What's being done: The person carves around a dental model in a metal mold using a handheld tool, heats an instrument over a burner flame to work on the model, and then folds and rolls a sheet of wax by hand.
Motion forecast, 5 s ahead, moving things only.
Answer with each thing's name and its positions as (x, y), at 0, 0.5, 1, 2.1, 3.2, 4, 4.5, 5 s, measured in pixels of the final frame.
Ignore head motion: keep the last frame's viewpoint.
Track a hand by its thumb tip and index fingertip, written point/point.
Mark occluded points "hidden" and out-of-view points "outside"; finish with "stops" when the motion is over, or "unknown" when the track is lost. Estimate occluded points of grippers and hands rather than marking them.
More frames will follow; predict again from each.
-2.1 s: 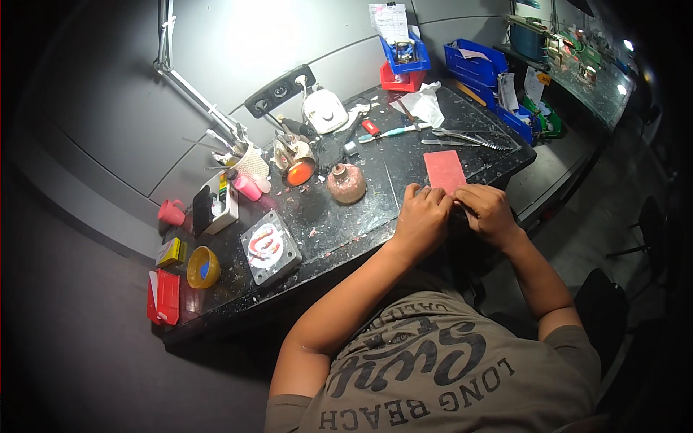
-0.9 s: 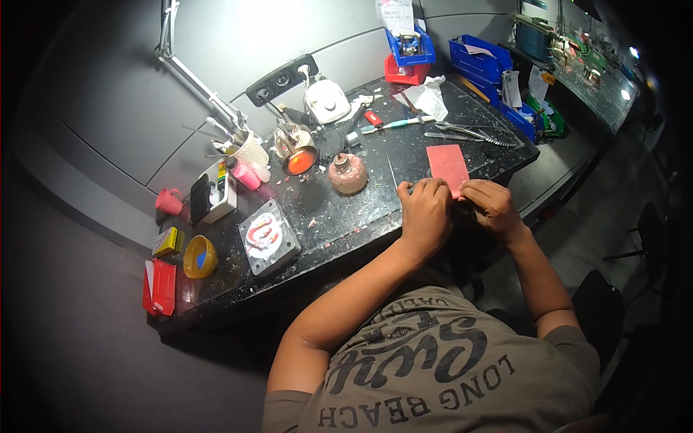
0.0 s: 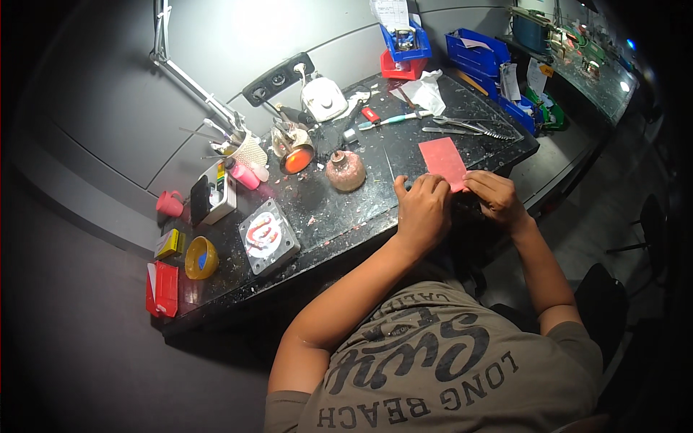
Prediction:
pink wax sheet: (444, 163) (444, 165) (445, 165) (443, 162) (445, 162) (445, 164) (438, 161) (458, 175)
left hand: (448, 191)/(449, 187) (440, 187)/(443, 188) (438, 188)/(441, 187) (440, 187)/(441, 183) (435, 189)/(434, 186) (433, 193)/(434, 186) (445, 190)/(441, 189) (454, 193)/(451, 181)
right hand: (471, 188)/(469, 179) (469, 184)/(468, 177) (468, 188)/(471, 179) (459, 184)/(462, 178) (465, 184)/(468, 179) (468, 187)/(474, 182) (472, 168)/(474, 160) (477, 135)/(478, 132)

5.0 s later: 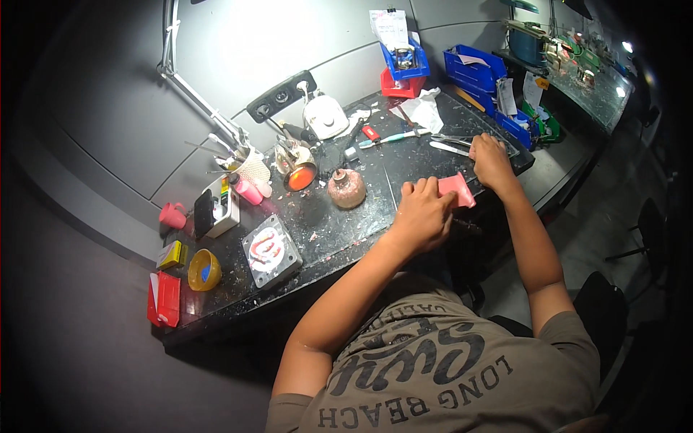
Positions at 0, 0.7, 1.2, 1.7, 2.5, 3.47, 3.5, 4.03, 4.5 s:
metal scalpel: (454, 149) (485, 161) (464, 191) (462, 191) (474, 200) (476, 180) (471, 180) (468, 176) (488, 150)
thin rolled pink wax strip: hidden hidden hidden hidden hidden hidden hidden (458, 174) (469, 141)
left hand: (450, 209)/(447, 197) (452, 202)/(441, 175) (452, 204)/(439, 178) (451, 203)/(438, 178) (452, 201)/(440, 167) (451, 201)/(435, 171) (451, 202)/(435, 172) (453, 200)/(432, 162) (459, 201)/(433, 160)
right hand: (472, 151)/(474, 148) (464, 161)/(464, 158) (453, 184)/(447, 174) (449, 182)/(444, 173) (462, 190)/(458, 181) (477, 174)/(469, 167) (473, 176)/(468, 170) (461, 175)/(462, 171) (473, 147)/(481, 144)

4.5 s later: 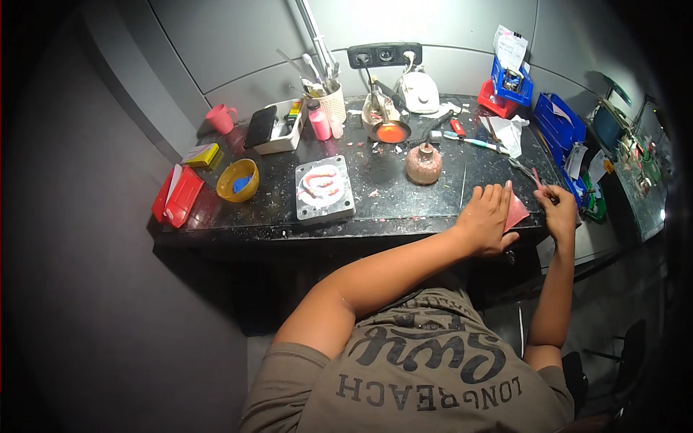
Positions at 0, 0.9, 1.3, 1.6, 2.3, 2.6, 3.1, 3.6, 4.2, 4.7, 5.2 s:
pink wax sheet: (516, 211) (503, 209) (511, 203) (504, 200) (505, 197) (505, 197) (502, 198) (501, 197) (502, 197) (502, 199) (498, 195)
thin rolled pink wax strip: (537, 180) (523, 187) stops
left hand: (511, 226)/(505, 180) (496, 224)/(520, 214) (489, 231)/(492, 216) (487, 221)/(489, 215) (493, 220)/(493, 214) (492, 216)/(490, 212) (487, 215)/(488, 209) (487, 215)/(487, 210) (486, 215)/(486, 212) (476, 217)/(482, 212) (491, 223)/(493, 218)
right hand: (537, 186)/(544, 188) (521, 232)/(521, 220) (507, 230)/(511, 227) (503, 229)/(509, 225) (508, 224)/(512, 220) (506, 223)/(512, 218) (510, 223)/(516, 219) (512, 223)/(518, 221) (516, 222)/(521, 222) (509, 223)/(514, 220) (505, 226)/(509, 220)

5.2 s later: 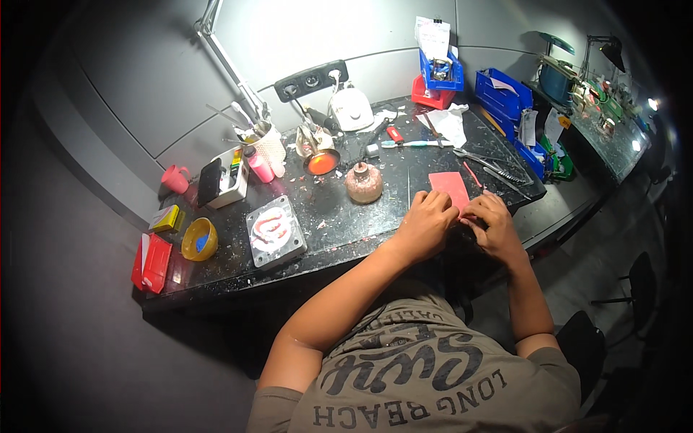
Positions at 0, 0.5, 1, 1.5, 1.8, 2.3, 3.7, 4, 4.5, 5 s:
pink wax sheet: (449, 191) (458, 190) (453, 191) (455, 190) (455, 190) (455, 192) (463, 211) (452, 202) (457, 204) (452, 209)
metal scalpel: (505, 181) (505, 181) (505, 181) (505, 181) (505, 181) (505, 181) (505, 181) (507, 182) (500, 197) (466, 206)
left hand: (449, 220)/(450, 215) (449, 216)/(451, 211) (444, 218)/(448, 216) (453, 219)/(457, 215) (449, 220)/(459, 214) (444, 220)/(451, 214) (449, 220)/(450, 202) (446, 220)/(437, 201) (446, 223)/(451, 197) (447, 221)/(444, 194)
right hand: (464, 218)/(467, 212) (468, 213)/(470, 209) (463, 216)/(465, 211) (478, 216)/(469, 210) (479, 224)/(468, 211) (481, 230)/(470, 210) (515, 188)/(516, 177) (521, 191)/(521, 190) (481, 184)/(477, 180) (458, 198)/(452, 186)

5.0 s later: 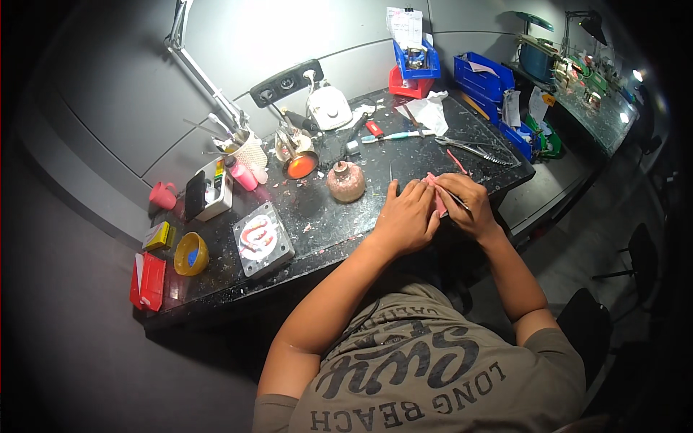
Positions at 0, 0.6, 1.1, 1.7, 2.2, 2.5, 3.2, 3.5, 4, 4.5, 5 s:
pink wax sheet: (439, 199) (439, 196) (443, 195) (441, 195) (443, 193) (408, 210) stops
metal scalpel: (452, 195) (458, 202) (479, 211) (502, 191) (486, 168) (495, 176) (400, 237) (342, 255) (336, 260) (330, 257) (336, 250)
metal mold with dental model: (263, 239) (263, 239) (263, 239) (263, 239) (263, 239) (263, 239) (313, 256) (327, 271) stops
thin rolled pink wax strip: hidden hidden (449, 183) (449, 183) (453, 164) stops
left hand: (435, 212)/(430, 184) (436, 212)/(430, 185) (435, 211)/(429, 187) (435, 211)/(429, 184) (438, 207)/(432, 184) (353, 224)/(336, 206) (331, 278)/(279, 226) (342, 298)/(301, 238) (340, 299)/(301, 237) (339, 299)/(302, 233) (338, 298)/(301, 231)
right hand: (443, 187)/(437, 176) (447, 191)/(443, 183) (467, 198)/(464, 193) (490, 173)/(482, 175) (474, 166)/(484, 171) (501, 152)/(489, 160) (416, 238)/(398, 233) (369, 251)/(356, 244) (359, 258)/(353, 250) (351, 254)/(350, 247) (348, 248)/(349, 245)

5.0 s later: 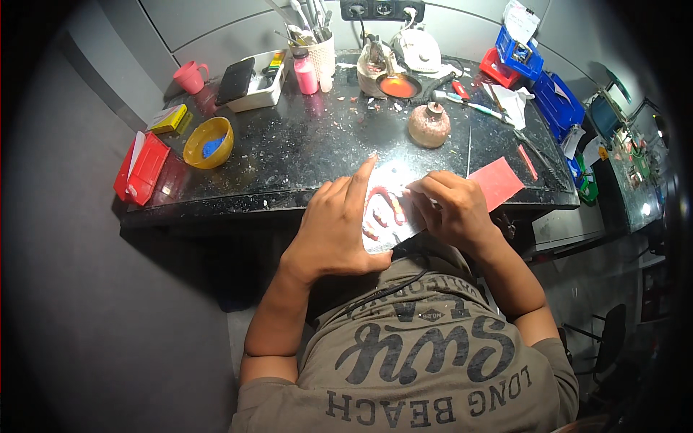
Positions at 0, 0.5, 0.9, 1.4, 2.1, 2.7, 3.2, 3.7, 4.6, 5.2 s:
metal scalpel: (415, 192) (417, 191) (417, 189) (417, 189) (418, 189) (470, 152) (510, 154) (493, 164) (547, 168) (539, 164)
metal mold with dental model: (387, 207) (386, 206) (388, 206) (387, 205) (389, 206) (392, 206) (391, 205) (373, 191) (315, 156) (317, 159)
left hand: (383, 246)/(371, 155) (384, 245)/(373, 154) (386, 244)/(374, 153) (385, 243)/(374, 152) (384, 243)/(372, 154) (388, 243)/(368, 186) (383, 242)/(355, 163) (382, 225)/(351, 152) (313, 186)/(302, 113) (489, 206)/(495, 180)
right hand: (415, 194)/(418, 191) (414, 191)/(418, 189) (410, 188)/(416, 184) (409, 189)/(418, 186) (410, 191)/(412, 185) (468, 157)/(457, 142) (512, 152)/(502, 145) (498, 164)/(492, 160) (553, 167)/(555, 164) (537, 164)/(538, 159)

